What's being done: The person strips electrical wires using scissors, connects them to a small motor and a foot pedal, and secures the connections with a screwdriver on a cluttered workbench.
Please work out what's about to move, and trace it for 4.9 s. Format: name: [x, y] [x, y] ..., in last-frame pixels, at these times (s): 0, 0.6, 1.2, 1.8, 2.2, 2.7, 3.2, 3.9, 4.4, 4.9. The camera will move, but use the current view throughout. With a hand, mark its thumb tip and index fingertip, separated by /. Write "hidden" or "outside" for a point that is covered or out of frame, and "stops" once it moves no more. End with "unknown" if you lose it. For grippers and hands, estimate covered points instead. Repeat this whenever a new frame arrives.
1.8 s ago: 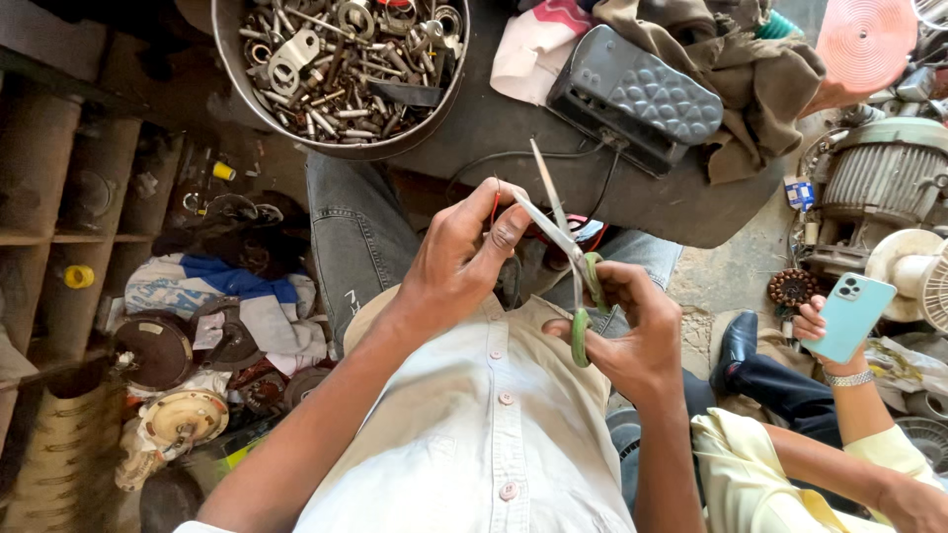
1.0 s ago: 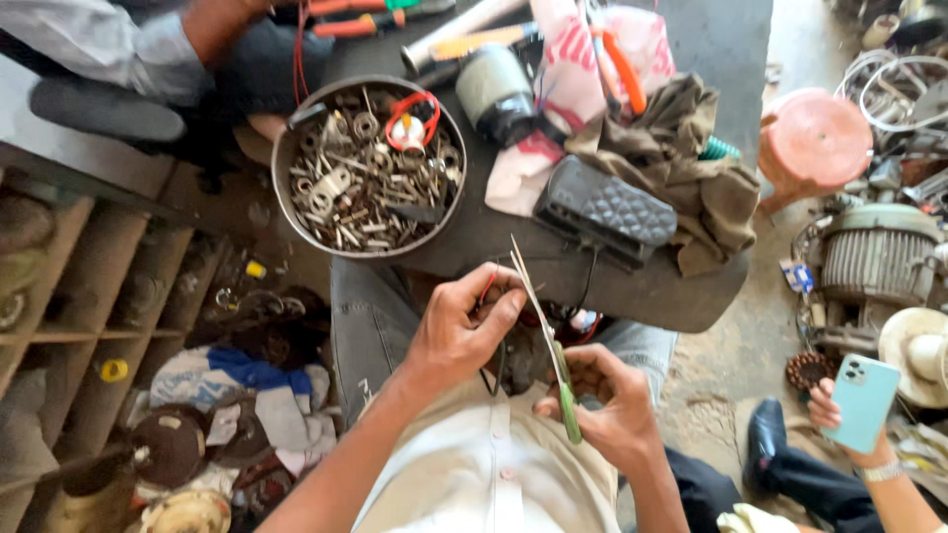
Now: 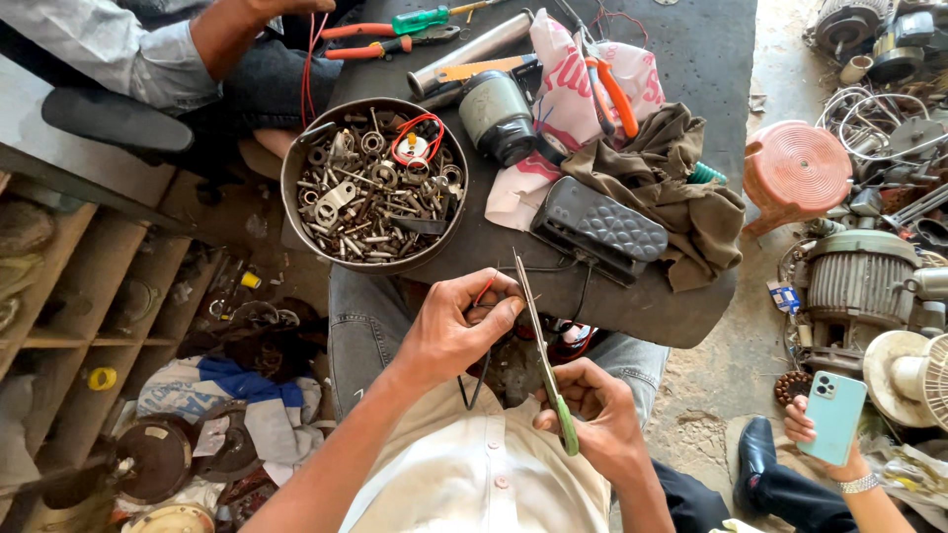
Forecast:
green-handled scissors: [544, 355] [545, 363] [542, 362] [554, 352] [568, 348] [558, 352] [561, 349] [574, 275] [557, 293] [630, 280]
black cable with red and black wire ends: [481, 343] [483, 346] [477, 344] [473, 339] [470, 340] [477, 322] [477, 322] [486, 342] [484, 330] [473, 344]
left hand: [517, 306]/[515, 307] [519, 309]/[518, 313] [516, 310]/[512, 313] [522, 311]/[525, 308] [498, 293]/[506, 293] [510, 308]/[510, 310] [511, 310]/[513, 307] [500, 306]/[503, 315] stops
right hand: [536, 421]/[546, 380] [548, 432]/[543, 387] [532, 423]/[543, 390] [541, 412]/[551, 380] [549, 413]/[566, 376] [550, 417]/[579, 376] [558, 410]/[575, 381] [531, 332]/[551, 308] [513, 353]/[539, 333] [601, 325]/[630, 312]

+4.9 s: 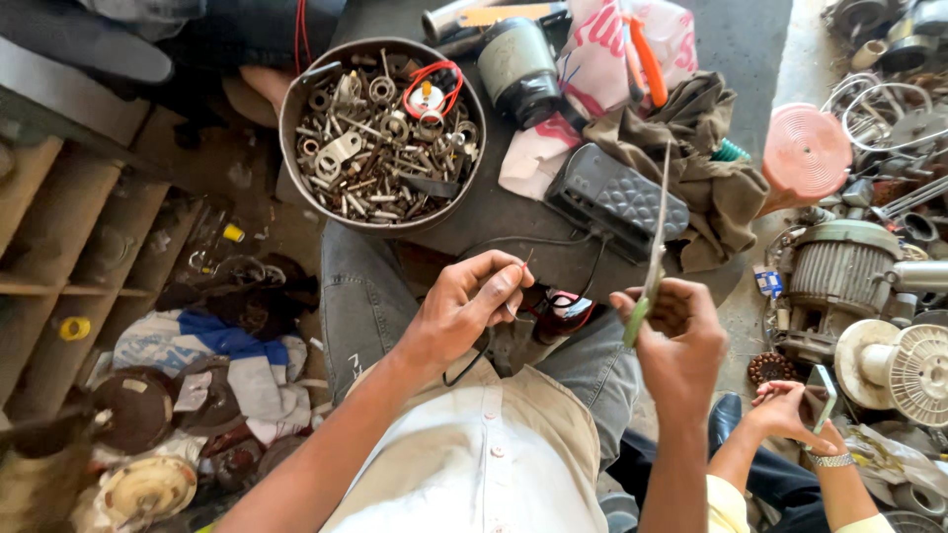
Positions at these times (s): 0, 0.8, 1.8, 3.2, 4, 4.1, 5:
green-handled scissors: [656, 255] [712, 154] stops
black cable with red and black wire ends: [489, 315] [476, 317] [489, 303] [497, 288] [512, 292] [515, 292] [520, 295]
left hand: [516, 273]/[526, 288] [495, 268]/[494, 277] [519, 290]/[515, 292] [520, 295]/[509, 286] [537, 301]/[530, 294] stops
right hand: [619, 300]/[650, 288] [728, 194]/[746, 166] [535, 295]/[538, 281] [535, 284]/[541, 289] [571, 277]/[568, 297] [597, 272]/[591, 291] [553, 294]/[557, 288]

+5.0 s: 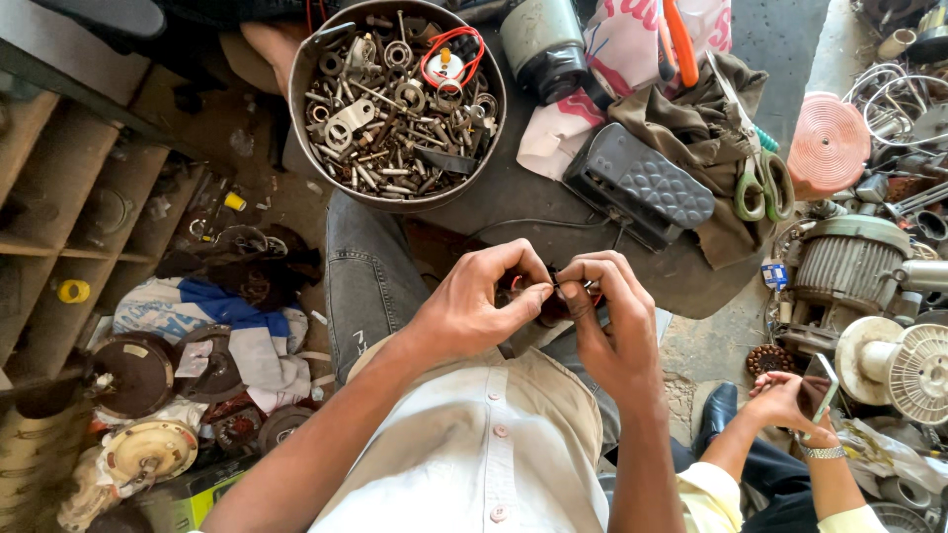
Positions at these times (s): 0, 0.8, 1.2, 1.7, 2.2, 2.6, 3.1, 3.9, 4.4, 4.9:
left hand: [546, 293]/[540, 285] [543, 289]/[537, 279] [533, 281]/[536, 274] [534, 268]/[543, 265] [543, 285]/[551, 279] [538, 291]/[537, 286] [539, 291]/[530, 285] [546, 300]/[553, 288] [551, 298]/[549, 290] [552, 303]/[544, 296]
right hand: [564, 282]/[568, 276] [566, 281]/[573, 287] [579, 278]/[587, 287] [589, 280]/[591, 292] [565, 271]/[566, 248] [549, 272]/[556, 266] [555, 272]/[565, 275] [562, 296]/[561, 280] [570, 296]/[575, 286] [570, 296]/[581, 288]

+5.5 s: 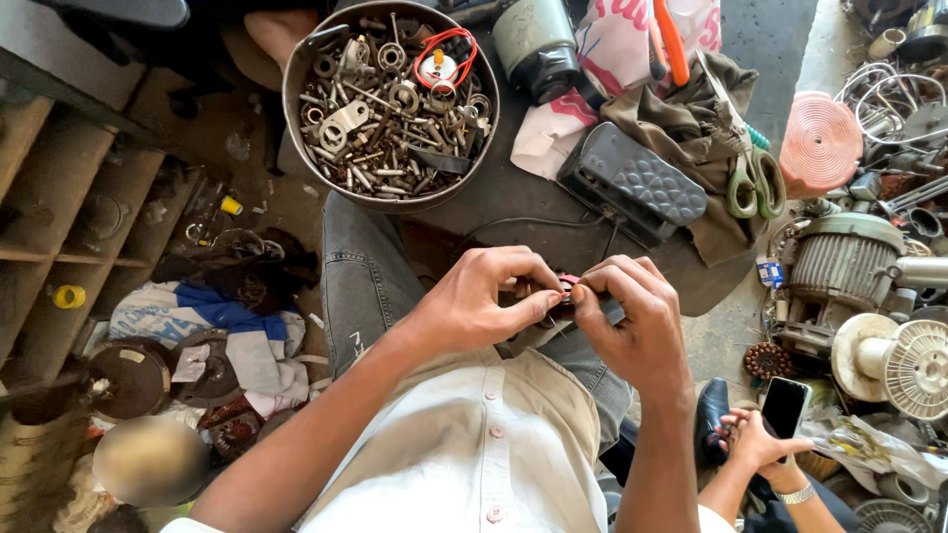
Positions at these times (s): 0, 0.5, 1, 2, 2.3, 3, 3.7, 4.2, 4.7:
black cable with red and black wire ends: [541, 292] [539, 290] [541, 291] [540, 295] [539, 295] [540, 294] [534, 286] [562, 262] [637, 277]
left hand: [555, 299]/[555, 291] [555, 297]/[551, 287] [549, 299]/[554, 290] [549, 305]/[540, 297] [555, 305]/[543, 298] [551, 309]/[544, 299] [553, 283]/[547, 277] [578, 244]/[571, 243] [511, 215]/[550, 238]
right hand: [576, 291]/[585, 289] [595, 280]/[598, 283] [573, 293]/[577, 279] [571, 296]/[580, 288] [576, 295]/[583, 289] [579, 292]/[585, 289] [576, 315]/[582, 291] [554, 279]/[576, 244] [638, 278]/[639, 272]

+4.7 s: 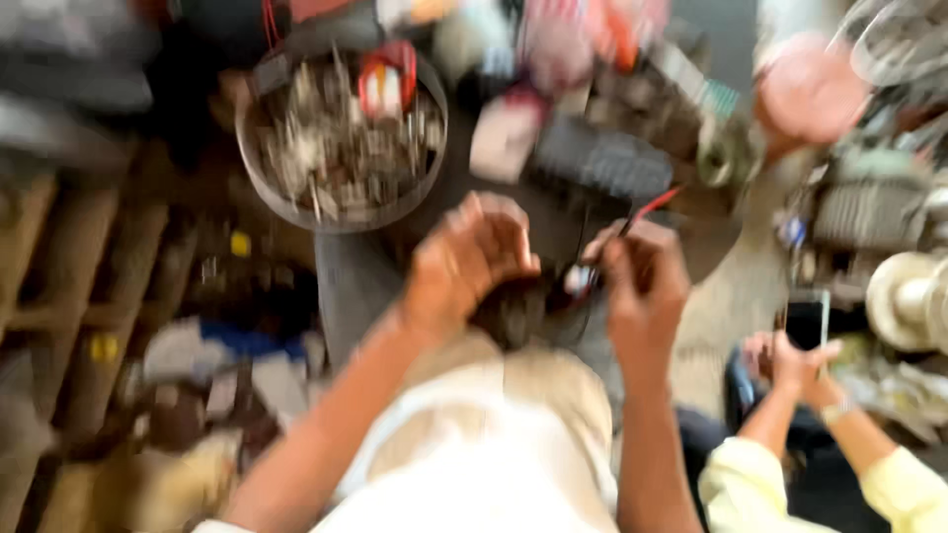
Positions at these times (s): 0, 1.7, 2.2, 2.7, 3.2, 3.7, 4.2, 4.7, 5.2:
black cable with red and black wire ends: [615, 252] [492, 440] [387, 402] [384, 321] [513, 353] [523, 364] [562, 315] [542, 271] [485, 281]
left hand: [469, 210]/[513, 227] outside outside outside outside [393, 481]/[439, 522] [352, 335]/[407, 405] [474, 284]/[470, 319] [467, 303]/[485, 284]
right hand: [615, 252]/[615, 247] [470, 406]/[451, 446] [313, 369]/[314, 380] [351, 272]/[321, 282] [529, 288]/[489, 309] [547, 367]/[531, 377] [615, 295]/[575, 297] [558, 273]/[554, 265] [490, 274]/[484, 259]

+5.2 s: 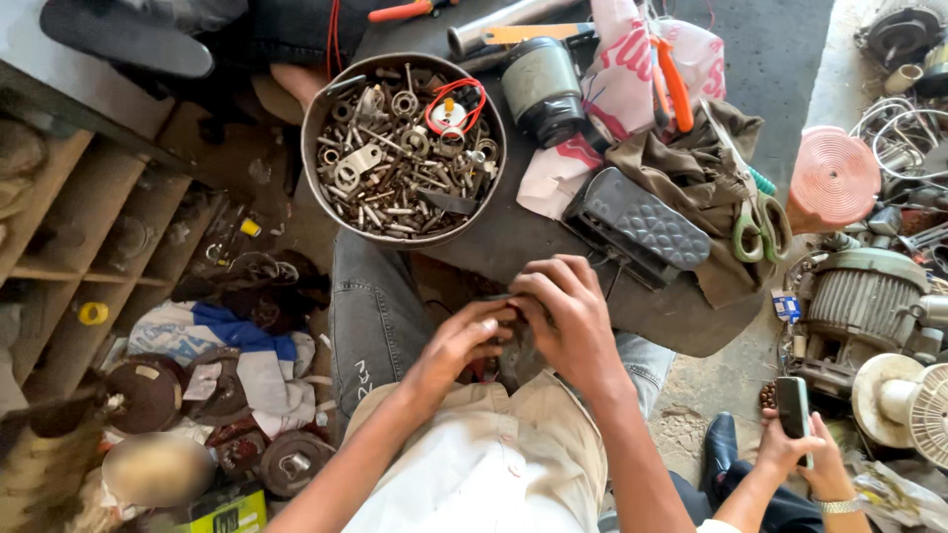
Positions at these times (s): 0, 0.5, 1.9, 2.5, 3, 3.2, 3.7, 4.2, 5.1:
black cable with red and black wire ends: [511, 308] [490, 330] [549, 294] [496, 306] [533, 329] [523, 320] [494, 353] [499, 347] [515, 319]
left hand: [487, 325]/[506, 308] [409, 289]/[446, 278] [543, 306]/[548, 269] [490, 274]/[490, 269] [546, 288]/[545, 281] [526, 281]/[526, 279] [466, 271]/[482, 275] [470, 254]/[484, 259] [494, 260]/[506, 275]
right hand: [520, 303]/[518, 287] [563, 342]/[565, 324] [527, 318]/[520, 306] [705, 281]/[735, 260] [715, 256]/[720, 240] [696, 283]/[707, 266] [569, 350]/[570, 344] [594, 258]/[601, 243] [525, 247]/[548, 205]

